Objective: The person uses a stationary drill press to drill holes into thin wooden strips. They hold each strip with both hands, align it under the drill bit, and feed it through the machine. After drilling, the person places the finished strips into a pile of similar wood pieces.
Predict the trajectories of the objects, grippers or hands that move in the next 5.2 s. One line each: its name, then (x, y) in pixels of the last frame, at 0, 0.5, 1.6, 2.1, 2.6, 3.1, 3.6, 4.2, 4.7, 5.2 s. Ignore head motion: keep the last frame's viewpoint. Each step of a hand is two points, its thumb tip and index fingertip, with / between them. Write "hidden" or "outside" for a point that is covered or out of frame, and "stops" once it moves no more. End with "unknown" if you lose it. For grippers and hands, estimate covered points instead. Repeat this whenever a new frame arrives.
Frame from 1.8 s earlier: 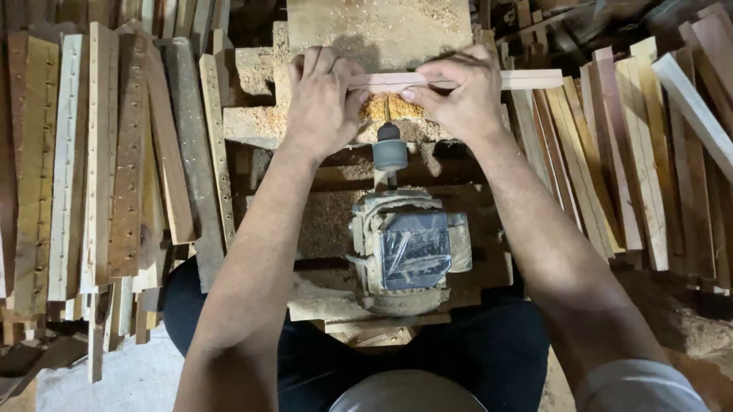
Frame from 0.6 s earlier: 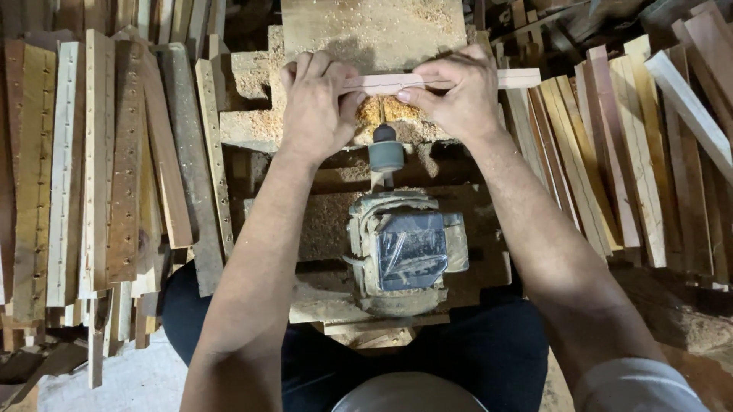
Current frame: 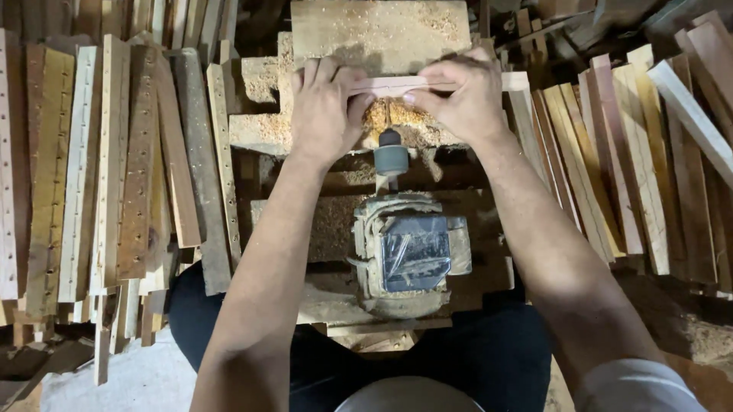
pinkish wooden strip: (415, 85) (414, 87) (395, 87) (395, 87) (385, 88) (384, 91) (367, 88) (364, 92) (345, 87) (343, 93)

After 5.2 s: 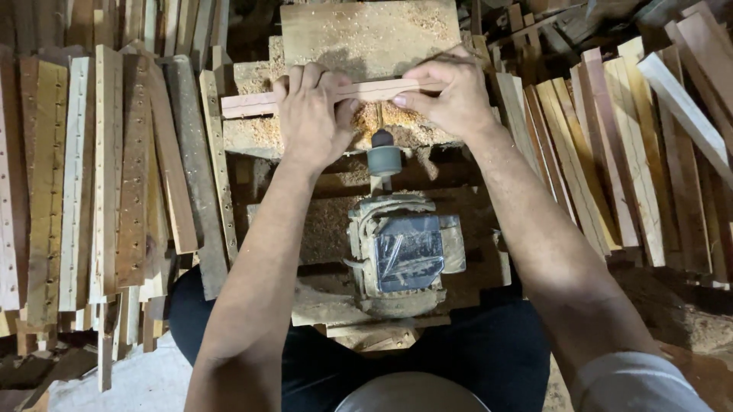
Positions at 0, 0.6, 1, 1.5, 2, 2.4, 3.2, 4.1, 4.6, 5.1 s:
pinkish wooden strip: (336, 95) (319, 92) (316, 96) (315, 99) (297, 98) (297, 100) (279, 101) (280, 104) outside (404, 74)
left hand: (356, 105)/(344, 85) (359, 96)/(346, 77) (358, 101)/(346, 84) (354, 106)/(346, 87) (357, 98)/(349, 80) (357, 101)/(351, 87) (363, 98)/(354, 80) (359, 105)/(354, 89) outside (301, 72)/(281, 48)
right hand: (398, 103)/(405, 75) (397, 98)/(402, 71) (395, 100)/(400, 73) (396, 103)/(402, 79) (398, 97)/(400, 74) (398, 102)/(401, 76) (390, 100)/(388, 76) (394, 107)/(393, 80) (386, 66)/(387, 33) (410, 88)/(410, 57)

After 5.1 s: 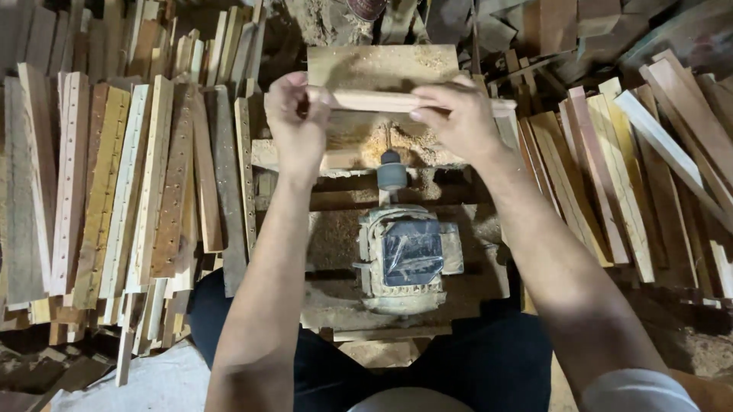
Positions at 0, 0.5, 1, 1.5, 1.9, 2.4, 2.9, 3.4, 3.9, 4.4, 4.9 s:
pinkish wooden strip: (410, 103) (452, 110) (464, 109) (466, 113) (453, 113) (452, 115) (433, 113) (434, 116) (417, 115) (417, 117) (401, 114)
left hand: (323, 100)/(309, 80) (367, 119)/(367, 109) (377, 122)/(375, 116) (373, 128)/(376, 120) (376, 125)/(370, 116) (372, 129)/(368, 119) (362, 132)/(351, 119) (358, 132)/(353, 120) (375, 121)/(365, 112) (368, 128)/(362, 118) (370, 122)/(361, 111)
right hand: (415, 115)/(415, 90) (399, 123)/(415, 106) (411, 122)/(426, 107) (411, 127)/(429, 112) (396, 124)/(411, 108) (395, 128)/(412, 111) (416, 123)/(432, 105) (417, 123)/(433, 109) (399, 125)/(415, 107) (398, 128)/(416, 110) (410, 121)/(425, 106)

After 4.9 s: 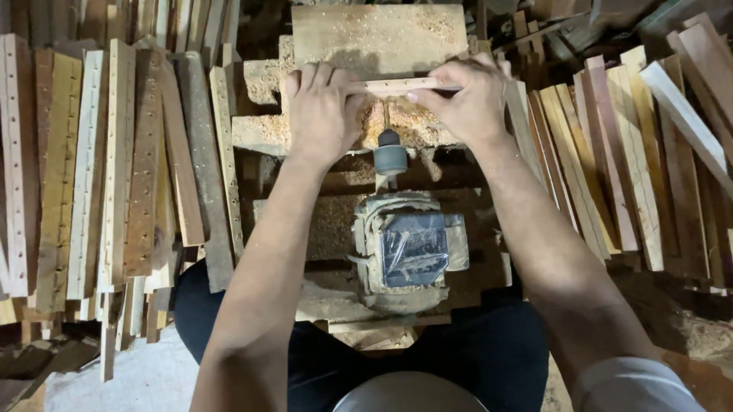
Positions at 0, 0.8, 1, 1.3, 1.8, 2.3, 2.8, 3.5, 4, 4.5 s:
pinkish wooden strip: (400, 86) (397, 90) (386, 88) (383, 90) (383, 91) (364, 91) (364, 95) (343, 94) (340, 90) (324, 95)
right hand: (410, 95)/(427, 77) (409, 101)/(429, 85) (398, 98)/(410, 74) (400, 99)/(421, 78) (400, 97)/(419, 77) (408, 96)/(422, 82) (406, 100)/(423, 85) (401, 100)/(409, 83) (407, 91)/(416, 68) (401, 100)/(409, 84)

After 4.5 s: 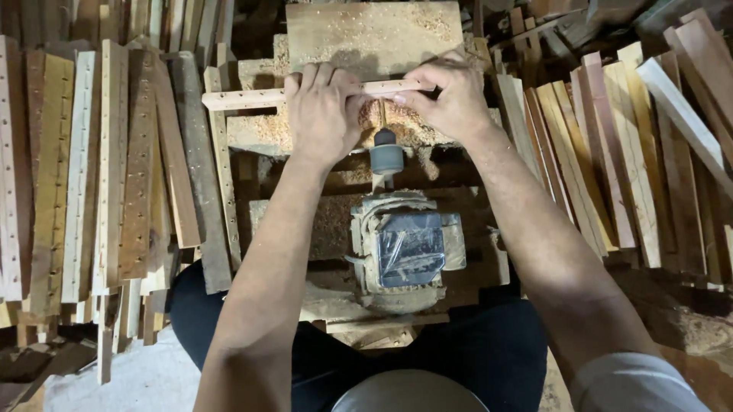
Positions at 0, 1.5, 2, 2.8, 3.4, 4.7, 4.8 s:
pinkish wooden strip: (320, 94) (301, 100) (281, 98) (282, 101) (278, 97) (20, 191) (20, 191)
left hand: (367, 93)/(353, 87) (365, 100)/(352, 95) (366, 95)/(357, 88) (362, 103)/(348, 97) (285, 97)/(256, 77) (59, 215)/(22, 193) (95, 195)/(73, 178)
right hand: (398, 99)/(405, 82) (400, 101)/(406, 83) (396, 97)/(396, 79) (397, 102)/(401, 84) (352, 74)/(368, 60) (37, 173)/(56, 139) (100, 160)/(108, 128)

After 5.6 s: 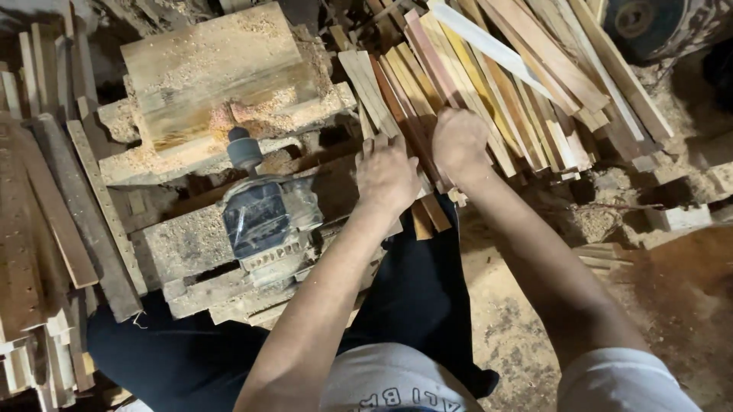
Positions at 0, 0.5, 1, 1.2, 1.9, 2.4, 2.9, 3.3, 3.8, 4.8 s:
pale yellow wooden strip: (441, 124) (398, 89) (267, 83) (265, 91) (287, 95) (289, 97) (275, 95) (277, 100) (277, 104) (264, 106)
left hand: (421, 165)/(400, 142) (396, 164)/(369, 119) (208, 127)/(205, 108) (206, 125)/(205, 109) (226, 130)/(216, 114) (227, 133)/(219, 118) (215, 128)/(205, 118) (225, 131)/(213, 117) stops
right hand: (448, 119)/(451, 134) (397, 108)/(398, 111) (252, 101)/(248, 70) (245, 114)/(238, 93) (257, 122)/(257, 98) (258, 124)/(259, 99) (256, 117)/(252, 90) (259, 123)/(258, 97) stops

